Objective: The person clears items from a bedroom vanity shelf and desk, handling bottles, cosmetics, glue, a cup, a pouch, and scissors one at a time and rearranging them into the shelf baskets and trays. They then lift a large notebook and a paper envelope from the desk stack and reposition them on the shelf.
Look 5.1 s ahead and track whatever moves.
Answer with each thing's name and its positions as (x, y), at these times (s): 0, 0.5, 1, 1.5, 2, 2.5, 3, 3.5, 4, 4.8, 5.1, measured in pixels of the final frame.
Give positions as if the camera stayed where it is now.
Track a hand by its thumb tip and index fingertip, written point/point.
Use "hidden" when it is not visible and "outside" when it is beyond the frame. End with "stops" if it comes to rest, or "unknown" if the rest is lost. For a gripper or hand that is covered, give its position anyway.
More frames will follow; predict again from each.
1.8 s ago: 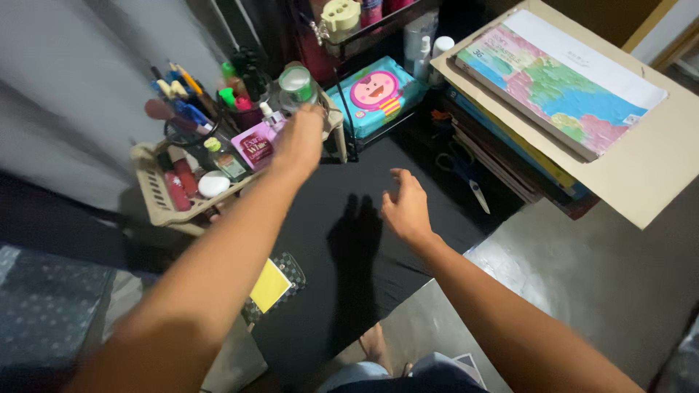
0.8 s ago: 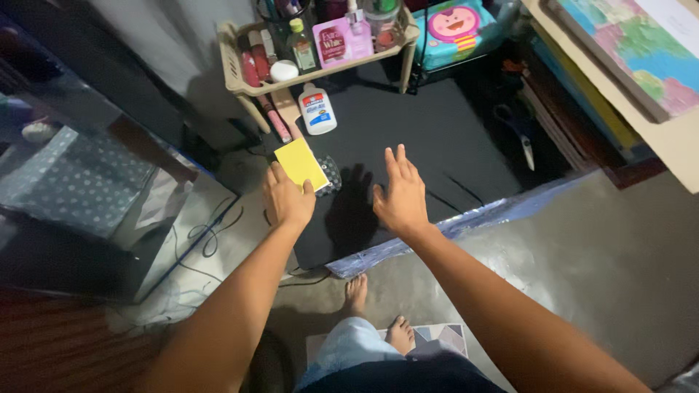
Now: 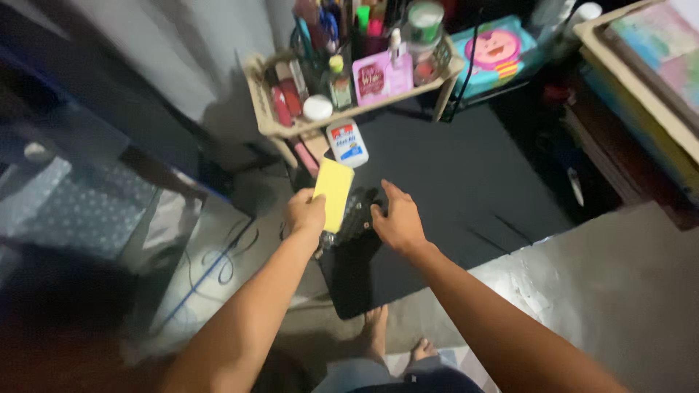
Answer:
yellow sticky note pad: (333, 194) (375, 191) (391, 152) (308, 101) (226, 32) hidden hidden hidden hidden hidden hidden
left hand: (324, 197)/(323, 195) (364, 183)/(368, 181) (376, 174)/(384, 148) (300, 109)/(297, 102) (223, 70)/(200, 58) (297, 51)/(297, 50) (302, 65)/(299, 60) (275, 40)/(271, 36) (253, 117)/(235, 101) (343, 231)/(312, 187) (338, 241)/(311, 192)
right hand: (375, 206)/(387, 180) (397, 165)/(401, 161) (425, 142)/(425, 136) (407, 94)/(398, 106) (420, 91)/(409, 103) (432, 103)/(422, 116) (439, 113)/(428, 126) (443, 124)/(431, 136) (421, 169)/(445, 148) (431, 249)/(455, 216) (448, 240)/(472, 210)

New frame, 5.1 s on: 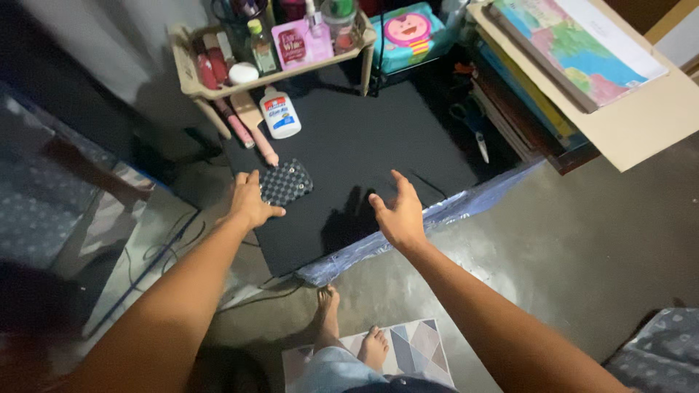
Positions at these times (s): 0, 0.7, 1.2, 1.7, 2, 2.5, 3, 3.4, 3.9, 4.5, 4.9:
black checkered wallet: (284, 183) (361, 152) (389, 126) (416, 78) (400, 44) (381, 40) (388, 25) stops
white glue bottle with orange cap: (280, 114) (280, 114) (280, 114) (280, 114) (280, 114) (280, 114) (280, 114) (286, 116) (333, 155) (305, 13) outside
left hand: (281, 215)/(252, 169) (361, 148)/(361, 155) (382, 130)/(386, 126) (361, 118)/(364, 122) (349, 131)/(353, 134) (314, 145)/(317, 147) (286, 141)/(257, 135) (296, 135)/(260, 120) (342, 168)/(341, 167) (319, 5)/(323, 17) outside
right hand: (373, 197)/(395, 171) (396, 166)/(391, 177) (399, 145)/(396, 138) (428, 97)/(430, 96) (414, 62)/(420, 59) (398, 55)/(407, 56) (390, 68)/(424, 43) (388, 126)/(425, 100) (373, 144)/(381, 146) (336, 16)/(331, 19) outside

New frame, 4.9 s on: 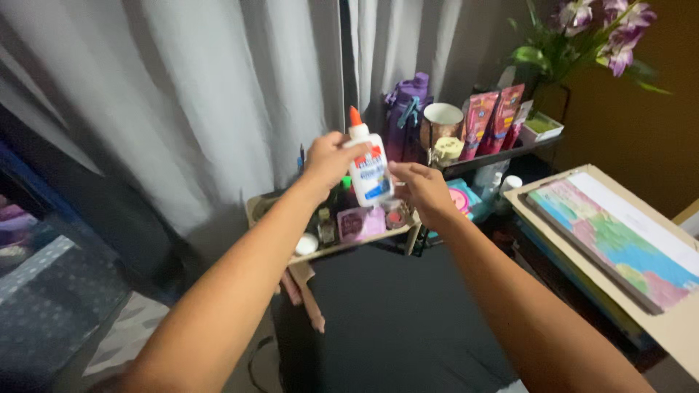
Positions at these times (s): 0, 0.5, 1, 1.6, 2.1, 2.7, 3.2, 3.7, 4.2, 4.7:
white glue bottle with orange cap: (368, 167) (369, 122) (376, 157) (379, 168) (381, 166) stops
left hand: (369, 146)/(363, 144) (365, 123)/(356, 109) (367, 164)/(359, 150) (367, 174)/(363, 166) (370, 170)/(359, 168) (370, 165)/(367, 156) (367, 146)/(353, 140) (398, 178)/(397, 180) (376, 316)/(377, 314) (302, 294)/(291, 300)
right hand: (396, 168)/(388, 170) (410, 205)/(406, 210) (419, 215)/(413, 221) (420, 218)/(412, 220) (421, 220)/(412, 220) (418, 214)/(412, 218) (421, 214)/(414, 213) (422, 242)/(417, 243) (423, 274)/(419, 256) (399, 299)/(410, 271)

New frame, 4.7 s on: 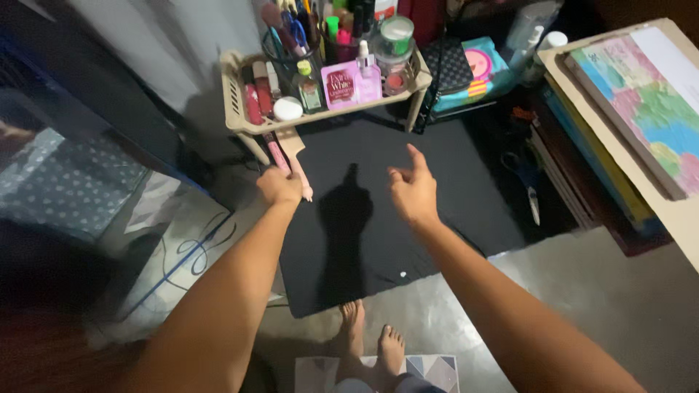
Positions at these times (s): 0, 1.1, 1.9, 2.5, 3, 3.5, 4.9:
peach comb: (297, 165) (338, 214) (486, 104) (495, 109) (495, 111) (479, 117) (471, 102)
left hand: (298, 167)/(287, 174) (342, 242)/(338, 244) (437, 141)/(436, 126) (451, 131)/(455, 120) (475, 118)/(458, 127) (443, 136)/(452, 129) (379, 201)/(376, 174)
right hand: (393, 172)/(410, 144) (396, 204)/(399, 192) (478, 174)/(477, 170) (489, 166)/(485, 163) (485, 173)/(482, 172) (490, 179)/(487, 176) (510, 203)/(541, 205)

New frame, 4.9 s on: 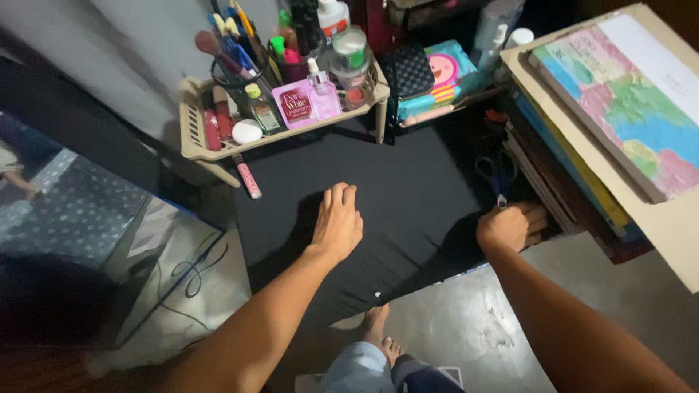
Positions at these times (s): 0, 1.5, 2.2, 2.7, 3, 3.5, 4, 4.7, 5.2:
blue-handled scissors: (498, 183) (179, 78) outside (189, 11) (203, 26) (200, 37) stops
pink lip gloss tube: (248, 178) (248, 178) (248, 178) (248, 178) (248, 178) (248, 178) (248, 178) (264, 173) (272, 171)
left hand: (357, 214)/(352, 186) (212, 68)/(217, 67) outside (250, 27)/(241, 25) (258, 45)/(249, 43) (249, 48)/(243, 44) (219, 124)/(204, 112) (287, 186)/(277, 161) (300, 207)/(282, 175)
right hand: (498, 205)/(531, 206) (274, 108)/(266, 99) (316, 78)/(318, 67) (318, 79)/(320, 68) (316, 85)/(316, 72) (324, 107)/(324, 96) (333, 168)/(350, 123) (331, 220)/(337, 176) (337, 228)/(350, 190)

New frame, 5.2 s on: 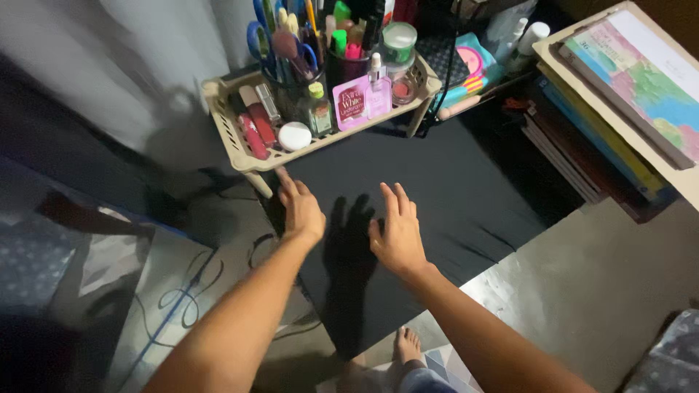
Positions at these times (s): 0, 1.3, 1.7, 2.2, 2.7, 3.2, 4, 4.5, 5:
pink lip gloss tube: (283, 176) (469, 171) (472, 115) (468, 105) (479, 107) (485, 105) (477, 109) (484, 104) (494, 97)
left hand: (316, 210)/(293, 179) (456, 195)/(452, 177) (447, 134)/(438, 132) (434, 117)/(434, 116) (456, 120)/(451, 114) (457, 128)/(461, 117) (445, 126)/(453, 113) (457, 133)/(466, 116) (458, 166)/(468, 145)
right hand: (375, 225)/(385, 186) (478, 158)/(470, 161) (497, 137)/(492, 138) (501, 144)/(495, 145) (521, 150)/(514, 152) (519, 155)/(512, 161) (511, 159)/(502, 161) (514, 172)/(510, 171) (488, 186)/(499, 162)

